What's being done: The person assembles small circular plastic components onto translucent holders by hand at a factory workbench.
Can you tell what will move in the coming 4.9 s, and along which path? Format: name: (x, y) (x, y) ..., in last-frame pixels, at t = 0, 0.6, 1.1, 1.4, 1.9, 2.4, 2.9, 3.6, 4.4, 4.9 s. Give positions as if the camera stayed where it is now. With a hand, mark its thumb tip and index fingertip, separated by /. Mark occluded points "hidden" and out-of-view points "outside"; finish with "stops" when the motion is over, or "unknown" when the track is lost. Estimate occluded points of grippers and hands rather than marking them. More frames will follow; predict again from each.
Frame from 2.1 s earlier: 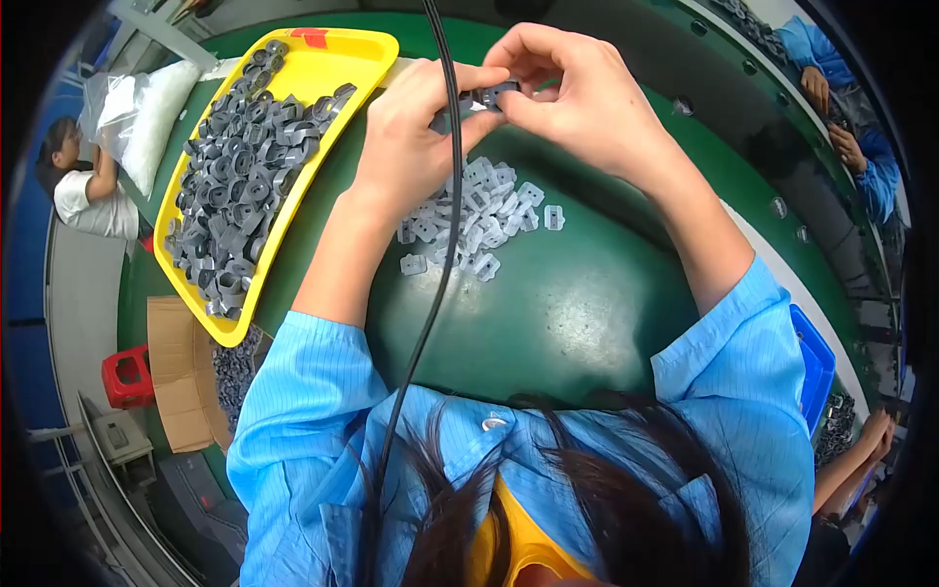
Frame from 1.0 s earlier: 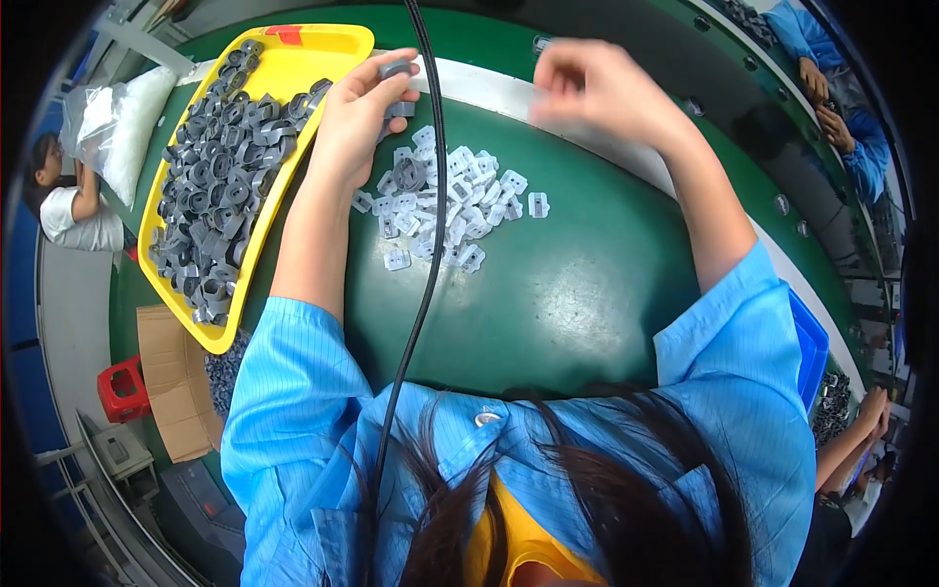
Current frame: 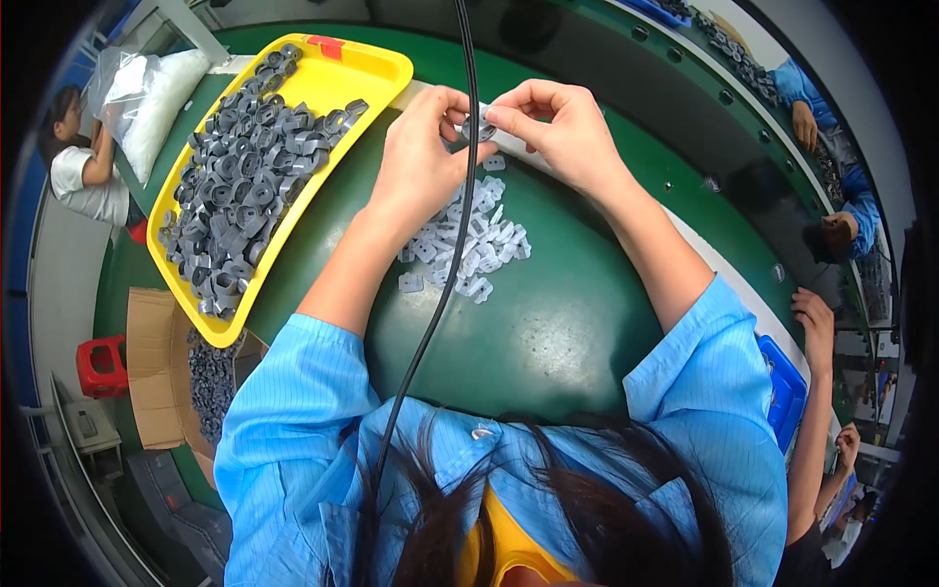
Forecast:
dark gray plastic ring: (475, 129) (479, 135) (482, 140) (540, 102) (655, 192) stops
dark gray plastic ring: hidden hidden (453, 144) (435, 130) (435, 126) (486, 133) (484, 103) (507, 124) (492, 118) (522, 108)
dark gray plastic ring: hidden hidden hidden hidden hidden hidden (460, 126) (473, 134) (445, 114) (443, 113)
translucent plastic holder: (483, 114) (487, 125) (492, 134) (543, 98) (572, 115) hidden hidden hidden hidden hidden
translucent plastic holder: hidden hidden hidden (494, 161) (495, 138) (497, 111) (488, 98) (506, 124) (492, 118) (522, 108)
left hand: (492, 148)/(470, 113) (493, 141)/(472, 116) (505, 153)/(495, 116) (449, 128)/(442, 84) (448, 134)/(441, 84) (498, 136)/(520, 67) (496, 124)/(463, 85) (509, 143)/(492, 106) (482, 106)/(484, 103) (476, 111)/(475, 105)
right hand: (490, 116)/(495, 115) (488, 118)/(494, 122) (505, 143)/(495, 123) (545, 95)/(540, 88) (501, 167)/(481, 156) (507, 104)/(498, 103) (491, 111)/(500, 105) (513, 116)/(506, 110) (502, 120)/(497, 111) (525, 107)/(523, 94)

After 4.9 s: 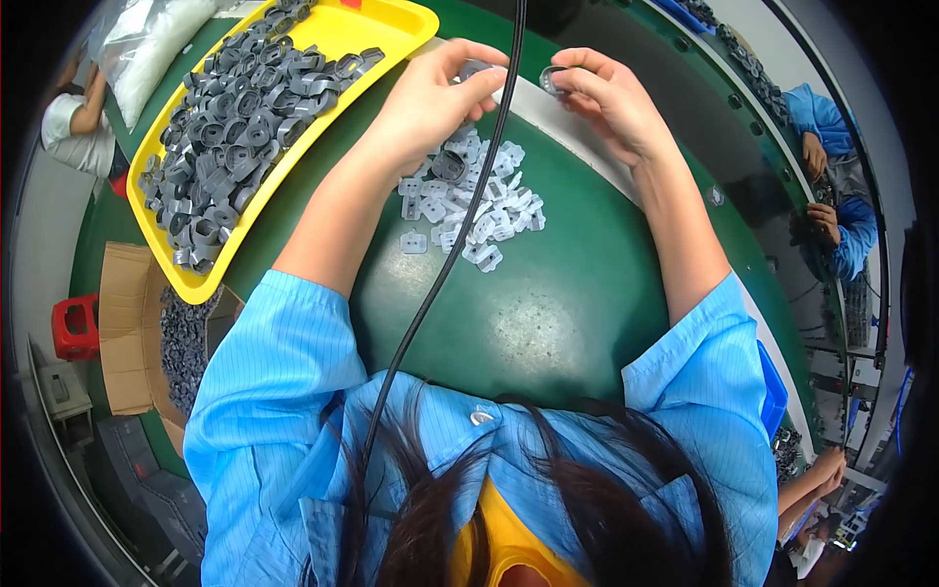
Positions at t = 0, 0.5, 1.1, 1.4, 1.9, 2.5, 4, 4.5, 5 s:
dark gray plastic ring: (553, 81) (702, 193) stops
dark gray plastic ring: (472, 70) (479, 83) (479, 72) (490, 76) (513, 104) (503, 95) (571, 78) hidden hidden
dark gray plastic ring: hidden hidden hidden hidden hidden hidden (499, 99) (492, 79) (472, 67)
translucent plastic holder: (553, 81) (589, 92) hidden hidden hidden hidden hidden hidden hidden
translucent plastic holder: hidden hidden hidden (516, 103) (517, 102) (534, 71) (571, 78) hidden hidden
left hand: (509, 73)/(505, 69) (489, 91)/(475, 69) (501, 91)/(482, 53) (508, 98)/(487, 62) (522, 124)/(521, 79) (523, 124)/(509, 86) (512, 136)/(490, 70) (510, 94)/(492, 60) (485, 80)/(478, 58)
right hand: (557, 79)/(554, 67) (529, 162)/(511, 136) (536, 116)/(548, 117) (526, 106)/(530, 102) (525, 100)/(525, 94) (542, 76)/(538, 74) (573, 76)/(570, 67) (577, 90)/(582, 76) (540, 113)/(546, 108)

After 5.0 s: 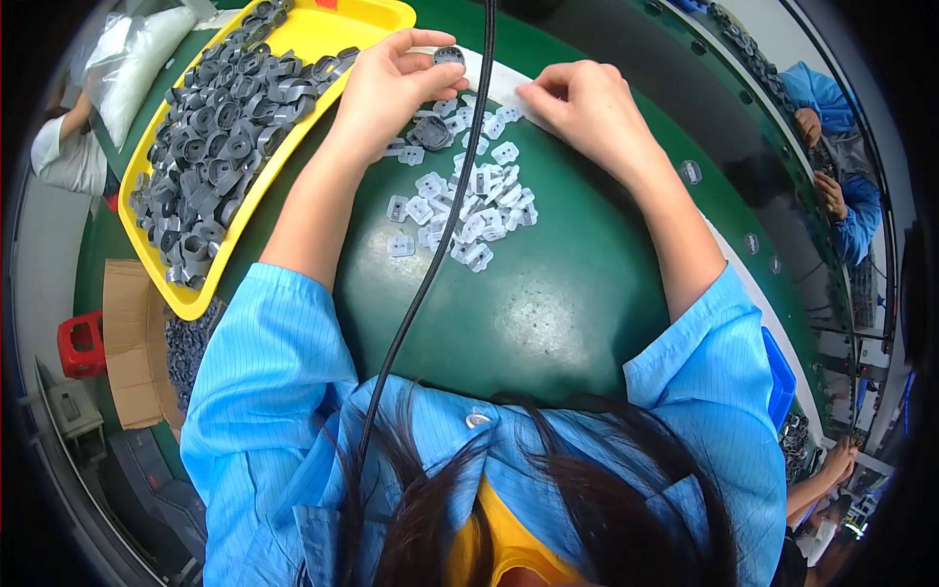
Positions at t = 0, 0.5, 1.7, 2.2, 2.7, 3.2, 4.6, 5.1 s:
dark gray plastic ring: (449, 59) (498, 63) (516, 80) (564, 71) hidden hidden hidden hidden
dark gray plastic ring: (431, 134) hidden hidden hidden (463, 100) (473, 78) (510, 89) (551, 84)
translucent plastic holder: hidden (504, 63) (516, 80) (564, 71) hidden hidden hidden hidden
translucent plastic holder: hidden hidden hidden hidden hidden (504, 104) (510, 89) (551, 84)
left hand: (463, 71)/(455, 49) (511, 88)/(494, 41) (520, 105)/(527, 61) (447, 151)/(463, 93) (489, 117)/(468, 88) (495, 98)/(470, 62) (527, 109)/(496, 71) (509, 107)/(502, 59)
right hand: (523, 101)/(530, 95) (514, 61)/(515, 60) (528, 84)/(530, 72) (560, 69)/(566, 55) (530, 138)/(510, 117) (514, 103)/(519, 107) (525, 83)/(507, 73) (549, 78)/(541, 72)

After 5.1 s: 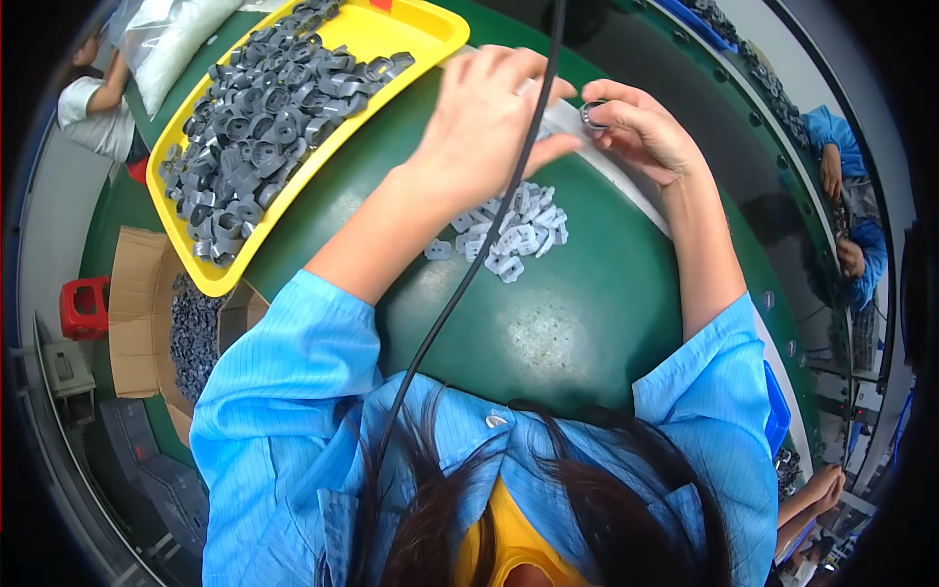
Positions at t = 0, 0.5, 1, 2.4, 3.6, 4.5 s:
dark gray plastic ring: (594, 114) (664, 157) (727, 209) stops
dark gray plastic ring: hidden hidden (439, 43) (545, 110) (573, 100) hidden
translucent plastic holder: (594, 114) (623, 118) (652, 123) hidden hidden hidden
left hand: (556, 132)/(556, 86) (409, 93)/(382, 54) (458, 59)/(433, 39) (556, 144)/(541, 120) (570, 124)/(568, 77) (535, 117)/(518, 80)
right hand: (594, 109)/(586, 102) (609, 86)/(610, 70) (554, 146)/(537, 122) (549, 110)/(556, 86) (582, 100)/(577, 86) (561, 125)/(570, 118)

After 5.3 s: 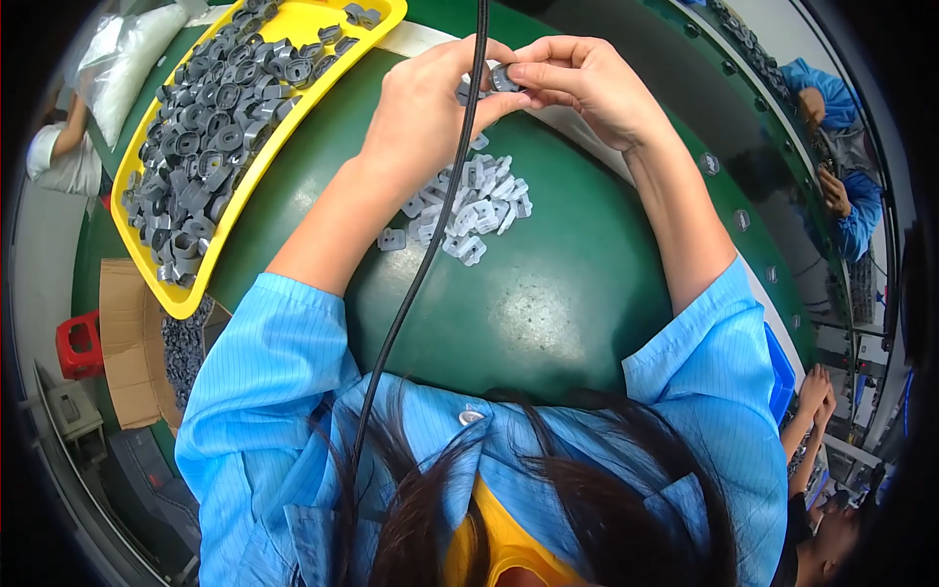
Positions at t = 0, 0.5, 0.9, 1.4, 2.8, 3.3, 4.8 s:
dark gray plastic ring: (505, 78) (537, 58) (580, 61) hidden hidden hidden (758, 223)
dark gray plastic ring: (465, 92) (475, 82) (470, 79) (465, 76) (503, 91) (565, 56) hidden
dark gray plastic ring: hidden hidden hidden hidden (461, 98) (424, 60) (492, 77)
translucent plastic holder: hidden hidden hidden (513, 63) (506, 93) (565, 55) hidden
left hand: (520, 99)/(508, 57) (529, 92)/(503, 36) (493, 108)/(460, 71) (497, 95)/(473, 63) (513, 112)/(507, 73) (444, 68)/(431, 42) (506, 97)/(507, 54)
right hand: (515, 75)/(511, 69) (543, 56)/(525, 42) (569, 58)/(573, 39) (518, 65)/(514, 61) (518, 94)/(520, 88) (563, 54)/(561, 45) (505, 70)/(502, 64)

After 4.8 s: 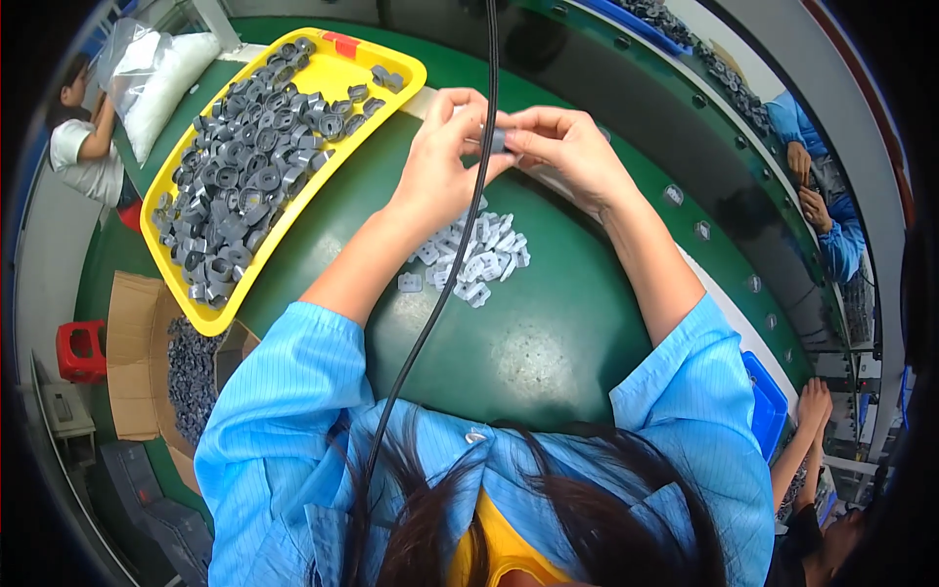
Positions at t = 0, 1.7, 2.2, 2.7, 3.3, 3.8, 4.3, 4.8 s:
dark gray plastic ring: (496, 141) (572, 129) stops
dark gray plastic ring: hidden (453, 125) (496, 126) (513, 142) (538, 137) (556, 116) stops
dark gray plastic ring: hidden hidden hidden hidden hidden hidden (392, 94) (479, 121)
translucent plastic holder: hidden hidden hidden hidden hidden (469, 167) (483, 163) (499, 133)
left hand: (508, 160)/(509, 122) (470, 140)/(463, 109) (514, 142)/(488, 113) (524, 161)/(507, 122) (540, 154)/(532, 111) (405, 101)/(368, 82) (423, 95)/(414, 86) (480, 140)/(465, 123)
right hand: (508, 136)/(505, 130) (506, 171)/(506, 160) (505, 127)/(506, 124) (520, 130)/(510, 131) (535, 133)/(514, 114) (563, 104)/(567, 88) (500, 173)/(478, 154) (511, 141)/(512, 140)

